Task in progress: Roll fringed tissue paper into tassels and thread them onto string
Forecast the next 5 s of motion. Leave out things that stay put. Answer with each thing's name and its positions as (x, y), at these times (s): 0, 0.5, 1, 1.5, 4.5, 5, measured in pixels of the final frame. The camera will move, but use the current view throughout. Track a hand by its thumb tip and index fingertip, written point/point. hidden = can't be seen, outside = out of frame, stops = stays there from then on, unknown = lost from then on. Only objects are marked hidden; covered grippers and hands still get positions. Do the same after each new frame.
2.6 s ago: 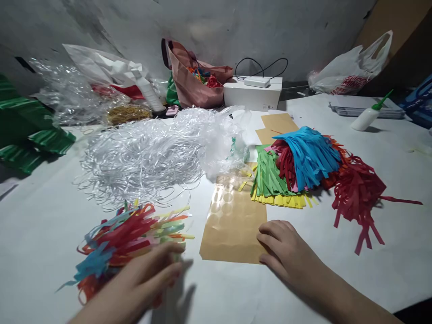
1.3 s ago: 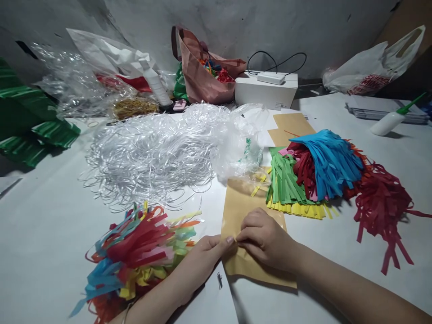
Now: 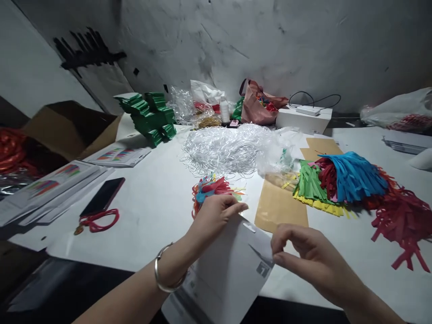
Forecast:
multicolored tissue tassel bundle: (213, 190) (213, 190) (213, 190) (213, 190) (213, 190) (208, 203)
white packaging envelope with tassel picture: (223, 279) (227, 318) (227, 306) (229, 305) (121, 221) (128, 221)
clear round sticker: (269, 256) (256, 273) (252, 268) (253, 269) hidden hidden
left hand: (248, 204)/(243, 216) (249, 262)/(250, 257) (251, 260)/(250, 255) (256, 275)/(256, 267) (157, 235)/(157, 219) (177, 225)/(177, 206)
right hand: (272, 250)/(277, 255) (262, 273)/(262, 281) (263, 268)/(258, 277) (260, 268)/(257, 280) (164, 242)/(154, 234) (224, 218)/(212, 192)

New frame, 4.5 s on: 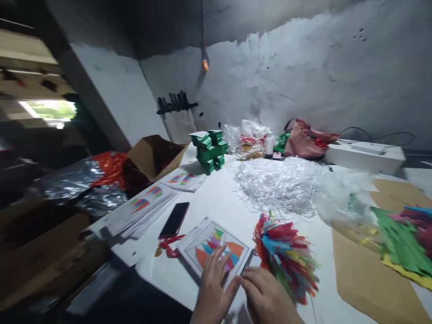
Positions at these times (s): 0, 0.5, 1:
multicolored tissue tassel bundle: (285, 257) (284, 248) (288, 274)
left hand: (235, 274)/(233, 254) (260, 270)/(251, 243) (279, 286)/(277, 259)
right hand: (244, 285)/(235, 273) (302, 269)/(285, 235) outside/(283, 266)

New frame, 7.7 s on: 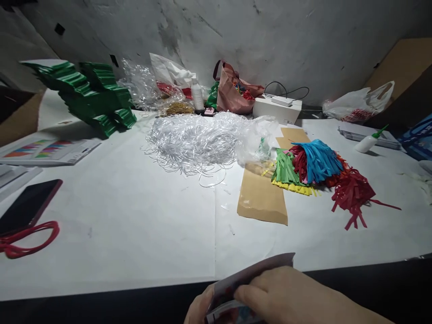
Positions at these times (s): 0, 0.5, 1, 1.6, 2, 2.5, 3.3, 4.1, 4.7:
white packaging envelope with tassel picture: (243, 290) (248, 288) (252, 295) (251, 296) (250, 294) (250, 291) (251, 286) (252, 290) (241, 288)
right hand: outside/(227, 302) (295, 285)/(287, 264) (291, 304)/(287, 275) (284, 274)/(283, 250) (267, 275)/(263, 261) (264, 275)/(265, 269) (252, 259)/(252, 257) (276, 269)/(259, 256) (251, 271)/(242, 256)

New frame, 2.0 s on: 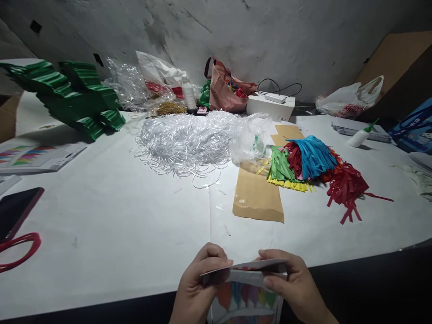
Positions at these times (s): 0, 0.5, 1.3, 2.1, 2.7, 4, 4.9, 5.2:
white packaging envelope with tassel picture: (246, 297) (245, 295) (247, 289) (248, 293) (236, 292) (250, 286) (245, 301) (260, 293)
left hand: (225, 271)/(233, 271) (223, 286)/(235, 281) (232, 268)/(244, 261) (233, 270)/(235, 258) (237, 275)/(239, 252) (231, 271)/(234, 249) (234, 272)/(227, 242) (243, 272)/(248, 265)
right hand: (263, 276)/(259, 262) (259, 276)/(261, 270) (247, 260)/(247, 258) (272, 269)/(254, 257) (246, 274)/(236, 258) (267, 262)/(254, 258) (257, 278)/(244, 281) (279, 265)/(263, 266)

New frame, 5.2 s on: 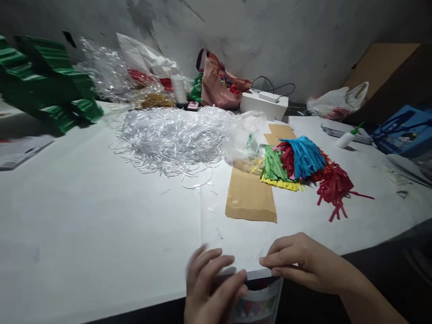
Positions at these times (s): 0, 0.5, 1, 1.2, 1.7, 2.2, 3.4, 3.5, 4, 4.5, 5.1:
white packaging envelope with tassel picture: (255, 302) (268, 299) (212, 279) (191, 271) (181, 268) (181, 256) (157, 234) (180, 229) (228, 215) (230, 214) (229, 211)
left hand: (237, 279)/(242, 272) (257, 280)/(264, 279) unknown
right hand: (274, 269)/(258, 271) (278, 295)/(257, 272) (269, 272)/(260, 248) outside/(170, 292) outside/(154, 268) outside/(143, 255) (280, 213)/(271, 213) (277, 208)/(271, 210) (262, 203)/(259, 202) (256, 203)/(254, 198) (255, 197)/(253, 196)

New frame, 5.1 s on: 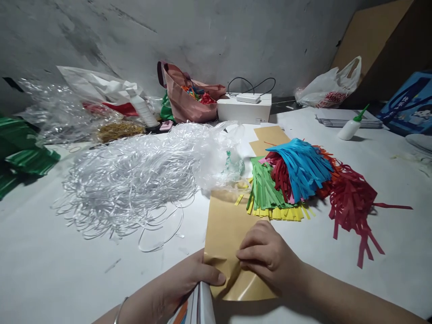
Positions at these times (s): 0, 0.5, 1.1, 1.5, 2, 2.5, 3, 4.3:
white packaging envelope with tassel picture: (196, 308) (198, 311) outside hidden hidden hidden hidden hidden
clear round sticker: hidden hidden (258, 285) hidden outside outside outside outside
left hand: (225, 288)/(243, 252) (228, 292)/(243, 260) (190, 266)/(195, 252) outside outside outside outside outside
right hand: (240, 263)/(236, 263) (244, 260)/(245, 269) (262, 282)/(267, 287) unknown

